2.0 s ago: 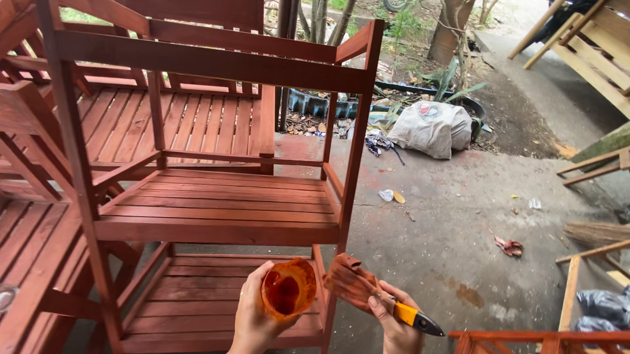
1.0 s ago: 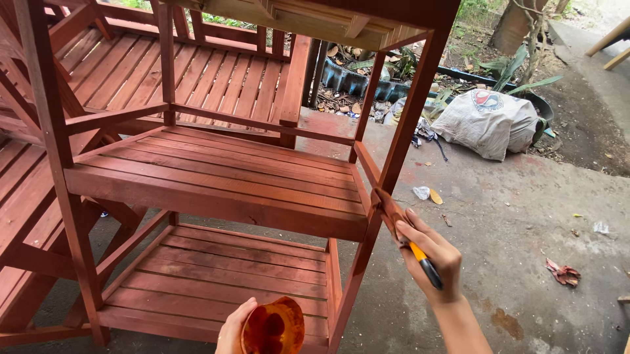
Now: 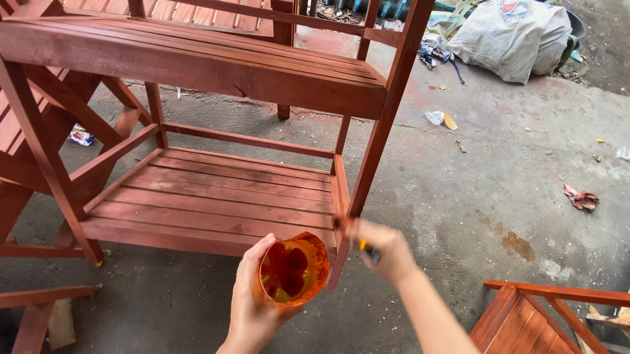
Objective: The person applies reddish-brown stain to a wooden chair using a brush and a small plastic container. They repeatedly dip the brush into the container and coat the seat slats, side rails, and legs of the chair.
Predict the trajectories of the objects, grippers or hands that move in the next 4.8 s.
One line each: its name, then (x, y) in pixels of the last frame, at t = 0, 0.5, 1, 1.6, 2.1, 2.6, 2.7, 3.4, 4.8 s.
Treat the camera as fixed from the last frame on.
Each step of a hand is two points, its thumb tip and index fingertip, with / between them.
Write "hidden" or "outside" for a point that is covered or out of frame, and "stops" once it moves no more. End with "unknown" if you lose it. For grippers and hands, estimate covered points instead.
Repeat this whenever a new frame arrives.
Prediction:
orange-stained plastic container: (293, 271) (295, 284) (298, 274) (297, 282) (291, 287) (291, 289) (292, 291) (282, 294) (292, 289)
yellow-handled brush wrapped in cloth: (357, 240) (351, 253) (408, 133) (343, 288) (333, 311) (329, 315) (333, 300) (330, 324) (351, 300)
left hand: (303, 299)/(271, 239) (311, 308)/(274, 256) (313, 300)/(276, 245) (308, 308)/(278, 256) (305, 313)/(272, 262) (303, 314)/(272, 265) (301, 317)/(272, 267) (297, 315)/(263, 267) (305, 311)/(270, 263)
right hand: (363, 244)/(344, 235) (349, 250)/(340, 245) (401, 132)/(397, 126) (338, 288)/(335, 278) (331, 315)/(318, 306) (326, 319)/(315, 311) (330, 303)/(318, 294) (333, 326)/(319, 319) (349, 299)/(340, 290)

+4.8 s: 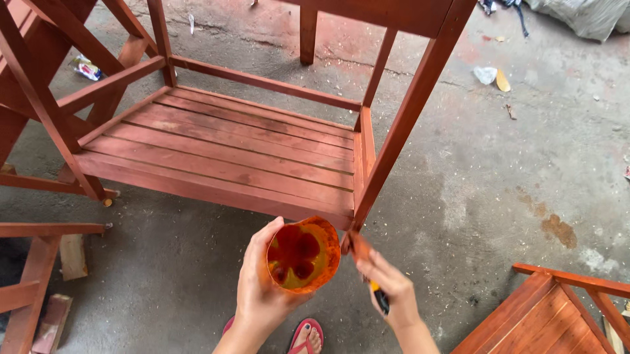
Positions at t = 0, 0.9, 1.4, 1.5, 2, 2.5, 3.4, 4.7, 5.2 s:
orange-stained plastic container: (302, 256) (307, 255) (303, 251) (302, 251) (311, 251) (324, 235) (317, 232) (253, 251) (249, 257)
yellow-handled brush wrapped in cloth: (368, 272) (387, 243) (386, 250) (385, 247) (348, 270) (510, 63) (403, 253) (323, 300) (320, 251)
left hand: (315, 282)/(278, 224) (322, 285)/(286, 222) (315, 281)/(281, 220) (317, 281)/(280, 222) (322, 280)/(290, 221) (337, 264)/(297, 202) (333, 260)/(289, 190) (254, 274)/(232, 221) (252, 276)/(234, 226)
right hand: (366, 271)/(357, 261) (376, 242)/(381, 229) (377, 247)/(381, 236) (379, 245)/(383, 234) (347, 271)/(341, 255) (498, 44)/(506, 33) (391, 258)/(399, 239) (316, 313)/(314, 292) (308, 254)/(310, 237)

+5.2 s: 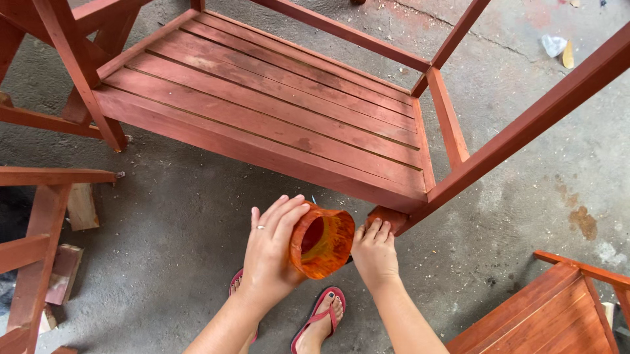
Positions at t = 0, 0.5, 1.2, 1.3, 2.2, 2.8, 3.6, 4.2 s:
orange-stained plastic container: (320, 242) (328, 238) (327, 237) (326, 237) (392, 242) (432, 243) (441, 248) (413, 248)
yellow-handled brush wrapped in cloth: (374, 232) (379, 228) (371, 241) (370, 239) (448, 264) (434, 273) (440, 253) (412, 246)
left hand: (319, 261)/(306, 205) (332, 261)/(314, 201) (331, 261)/(311, 198) (330, 259)/(311, 196) (391, 265)/(381, 196) (450, 272)/(425, 211) (460, 275)/(434, 218) (438, 271)/(397, 218)
right hand: (360, 233)/(364, 215) (362, 241)/(372, 216) (348, 245)/(358, 223) (347, 245)/(356, 221) (439, 256)/(448, 245) (439, 257)/(439, 254) (444, 241)/(443, 238) (410, 256)/(402, 240)

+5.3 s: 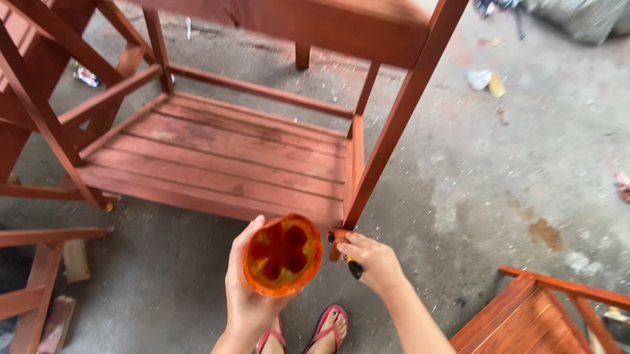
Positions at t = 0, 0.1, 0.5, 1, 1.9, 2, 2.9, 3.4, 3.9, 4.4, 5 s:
orange-stained plastic container: (282, 256) (282, 255) (295, 236) (290, 212) (243, 147) (243, 143) (225, 122) (239, 131) (242, 160) (247, 154) (245, 153)
yellow-handled brush wrapped in cloth: (346, 254) (367, 225) outside (369, 214) (350, 133) (352, 106) (286, 140) (325, 137) (367, 131) (376, 105) (386, 128)
left hand: (306, 276)/(261, 222) (308, 279)/(258, 221) (322, 263)/(262, 195) (307, 239)/(255, 174) (278, 169)/(196, 117) (277, 165)/(198, 114) (238, 145)/(194, 77) (251, 160)/(206, 87) (252, 186)/(214, 119) (258, 180)/(218, 110) (259, 182)/(217, 110)
right hand: (349, 255)/(336, 241) (374, 226)/(357, 214) outside (368, 225)/(352, 201) (355, 140)/(348, 129) (356, 126)/(346, 108) (271, 148)/(265, 122) (313, 148)/(300, 118) (363, 139)/(367, 124) (368, 119)/(371, 113) (385, 146)/(378, 127)

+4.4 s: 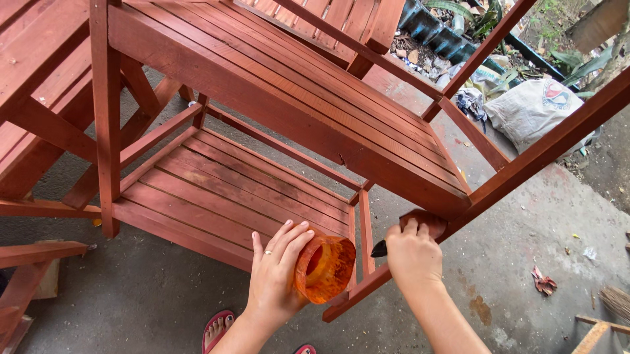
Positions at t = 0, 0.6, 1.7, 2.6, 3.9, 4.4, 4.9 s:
orange-stained plastic container: (323, 267) (322, 267) (323, 271) (322, 277) (330, 289) (340, 284) (341, 288)
yellow-handled brush wrapped in cloth: (408, 234) (410, 249) (395, 246) (357, 283) (349, 305) (347, 314) (363, 298)
left hand: (323, 286)/(310, 231) (324, 288)/(309, 231) (320, 290)/(310, 236) (322, 298)/(311, 243) (329, 303)/(320, 251) (339, 300)/(328, 248) (342, 309)/(331, 254)
right hand: (401, 242)/(403, 238) (407, 263)/(403, 246) (392, 272)/(393, 240) (335, 296)/(346, 275) (324, 308)/(335, 301) (342, 317)/(345, 291) (351, 291)/(360, 279)

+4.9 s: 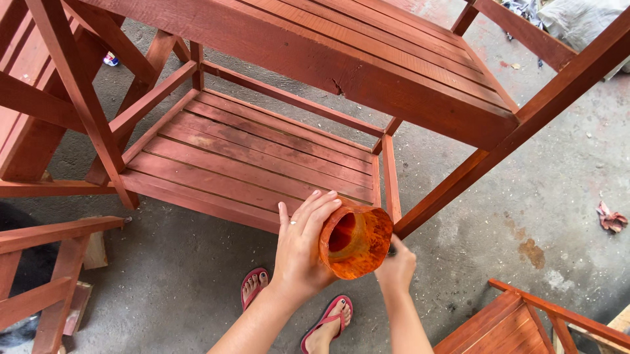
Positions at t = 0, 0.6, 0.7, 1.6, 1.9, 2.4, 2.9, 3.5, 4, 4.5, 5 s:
orange-stained plastic container: (354, 240) (354, 236) (362, 236) (433, 228) (445, 231) (428, 237) (408, 240) (405, 243) (398, 247) (399, 251) (386, 249)
yellow-handled brush wrapped in cloth: (391, 249) (511, 203) (571, 187) (480, 217) (457, 207) (498, 176) (412, 279) (411, 276) (419, 269) (420, 256) (417, 264)
left hand: (359, 263)/(339, 203) (363, 258)/(334, 192) (369, 259)/(339, 192) (457, 254)/(422, 197) (466, 254)/(435, 201) (448, 254)/(417, 210) (429, 257)/(396, 219) (427, 260)/(394, 221) (423, 263)/(386, 225) (424, 265)/(385, 227) (409, 259)/(373, 222)
right hand: (377, 242)/(386, 230) (510, 208)/(505, 188) (554, 181)/(564, 164) (486, 215)/(484, 209) (465, 205)/(462, 201) (506, 174)/(501, 169) (412, 260)/(413, 258) (417, 262)/(425, 262) (429, 259)/(424, 256) (423, 242)/(417, 240) (419, 251)/(418, 250)

